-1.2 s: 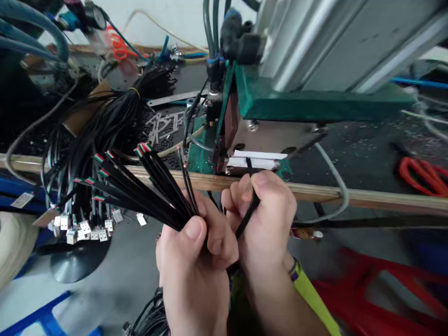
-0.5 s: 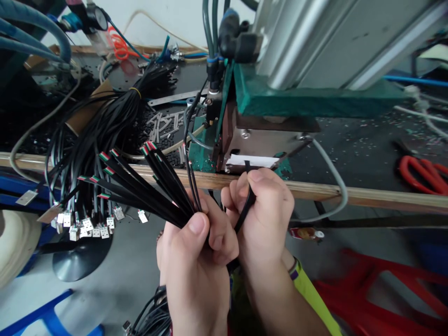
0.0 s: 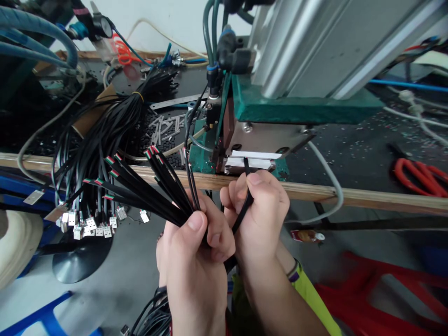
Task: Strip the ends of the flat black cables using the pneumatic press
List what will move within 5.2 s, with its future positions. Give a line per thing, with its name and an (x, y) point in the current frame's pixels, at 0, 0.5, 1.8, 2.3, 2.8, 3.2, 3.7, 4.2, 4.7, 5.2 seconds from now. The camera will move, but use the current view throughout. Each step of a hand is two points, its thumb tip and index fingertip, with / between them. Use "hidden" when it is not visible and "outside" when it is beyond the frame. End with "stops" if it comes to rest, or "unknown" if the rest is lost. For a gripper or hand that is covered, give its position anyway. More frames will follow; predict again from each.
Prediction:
bundle of flat black cables: (176, 205) (178, 205) (177, 204) (177, 208) (175, 207) (176, 204) (166, 209) (170, 227) (165, 214) (176, 203)
flat black cable: (248, 201) (245, 200) (240, 200) (238, 201) (241, 201) (240, 199) (235, 189) (223, 216) (250, 204) (250, 199)
left hand: (203, 202)/(211, 215) (206, 201)/(212, 225) (204, 199)/(210, 231) (204, 203)/(210, 235) (200, 203)/(209, 217) (201, 201)/(209, 229) (198, 200)/(193, 203) (222, 210)/(209, 201) (192, 204)/(203, 191) (189, 194)/(213, 192)
right hand: (241, 170)/(245, 202) (240, 167)/(246, 200) (236, 169)/(240, 200) (234, 169)/(239, 202) (237, 172)/(240, 203) (234, 169)/(240, 199) (226, 186)/(226, 214) (200, 235)/(230, 257) (240, 179)/(245, 213) (244, 167)/(248, 204)

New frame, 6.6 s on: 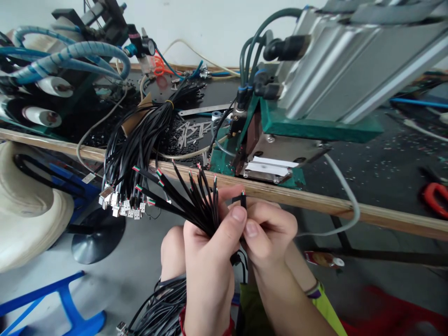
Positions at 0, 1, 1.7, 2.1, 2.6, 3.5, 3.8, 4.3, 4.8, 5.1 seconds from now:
bundle of flat black cables: (202, 214) (187, 236) (212, 218) (226, 208) (225, 205) (227, 204) (230, 204) (219, 208) (161, 220) (167, 231)
flat black cable: hidden hidden (247, 201) (260, 195) (265, 190) (265, 188) (263, 188) (258, 186) (197, 208) hidden
left hand: (245, 201)/(227, 191) (216, 236)/(204, 255) (232, 204)/(220, 210) (249, 196)/(236, 203) (261, 198)/(239, 212) (266, 193)/(243, 210) (266, 194)/(239, 209) (242, 203)/(237, 210) (183, 206)/(189, 234) (189, 205)/(184, 221)

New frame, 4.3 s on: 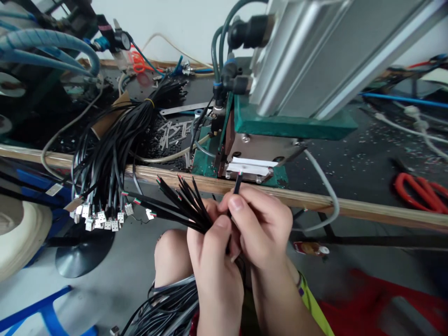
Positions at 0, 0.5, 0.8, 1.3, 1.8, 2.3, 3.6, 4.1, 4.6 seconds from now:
bundle of flat black cables: (197, 215) (132, 234) (141, 245) (169, 233) (203, 227) (206, 218) (208, 216) (180, 216) (163, 226)
flat black cable: (237, 189) (180, 214) hidden hidden hidden hidden hidden hidden hidden
flat black cable: hidden hidden hidden (204, 196) (242, 181) (246, 183) (248, 194) (251, 202) (255, 210)
left hand: (221, 208)/(216, 215) (157, 216)/(165, 247) (165, 214)/(162, 231) (200, 211)/(191, 230) (249, 207)/(222, 238) (254, 198)/(227, 230) (247, 201)/(231, 228) (195, 210)/(201, 229) (181, 217)/(190, 240)
right hand: (227, 191)/(225, 220) (178, 215)/(197, 231) (180, 207)/(191, 218) (203, 198)/(191, 213) (233, 184)/(243, 222) (238, 179)/(249, 212) (240, 176)/(245, 208) (243, 204)/(243, 229) (239, 181)/(251, 219)

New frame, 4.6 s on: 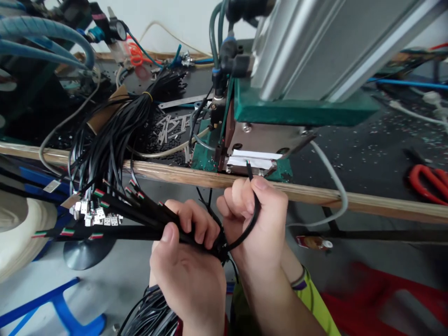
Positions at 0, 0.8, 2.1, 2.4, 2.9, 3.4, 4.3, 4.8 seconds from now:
bundle of flat black cables: (160, 222) (170, 210) (163, 217) (168, 215) (175, 222) (201, 221) (205, 205) (204, 198)
flat black cable: (256, 205) (252, 195) (192, 201) hidden hidden hidden hidden hidden
flat black cable: hidden hidden hidden hidden hidden (230, 200) (247, 191) (248, 185)
left hand: (178, 213)/(188, 236) (189, 202)/(202, 225) (182, 200)/(184, 212) (185, 195)/(190, 218) (197, 195)/(196, 218) (225, 199)/(226, 215) (247, 191)/(229, 214) (244, 183)/(230, 206)
right hand: (240, 175)/(252, 215) (244, 164)/(248, 203) (189, 207)/(213, 218) (201, 204)/(209, 216) (212, 206)/(213, 216) (223, 198)/(230, 206) (234, 168)/(234, 200) (235, 163)/(240, 198)

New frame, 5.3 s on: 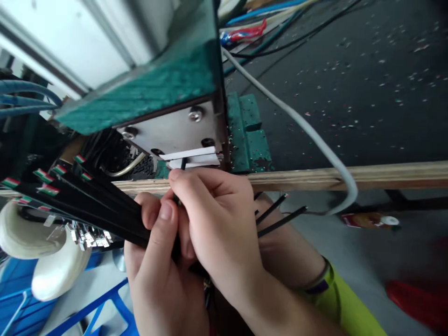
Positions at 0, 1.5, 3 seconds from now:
bundle of flat black cables: (115, 215) (118, 210) (114, 246)
left hand: (170, 199)/(161, 227) (169, 199)/(160, 221) (127, 220)/(143, 220)
right hand: (160, 188)/(176, 223) (163, 183)/(193, 230) (169, 225)/(197, 249)

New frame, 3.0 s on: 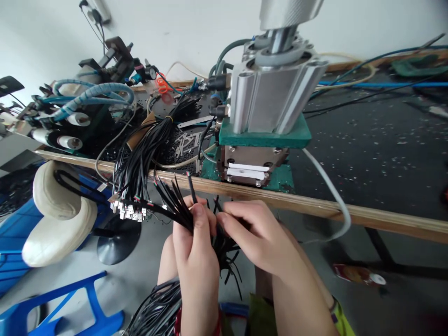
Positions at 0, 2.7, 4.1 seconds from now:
bundle of flat black cables: (182, 215) (211, 206) (187, 229)
left hand: (198, 199)/(200, 204) (235, 197)/(224, 205) (204, 204)/(198, 214)
right hand: (214, 214)/(236, 235) (233, 183)/(233, 206) (212, 206)/(204, 211)

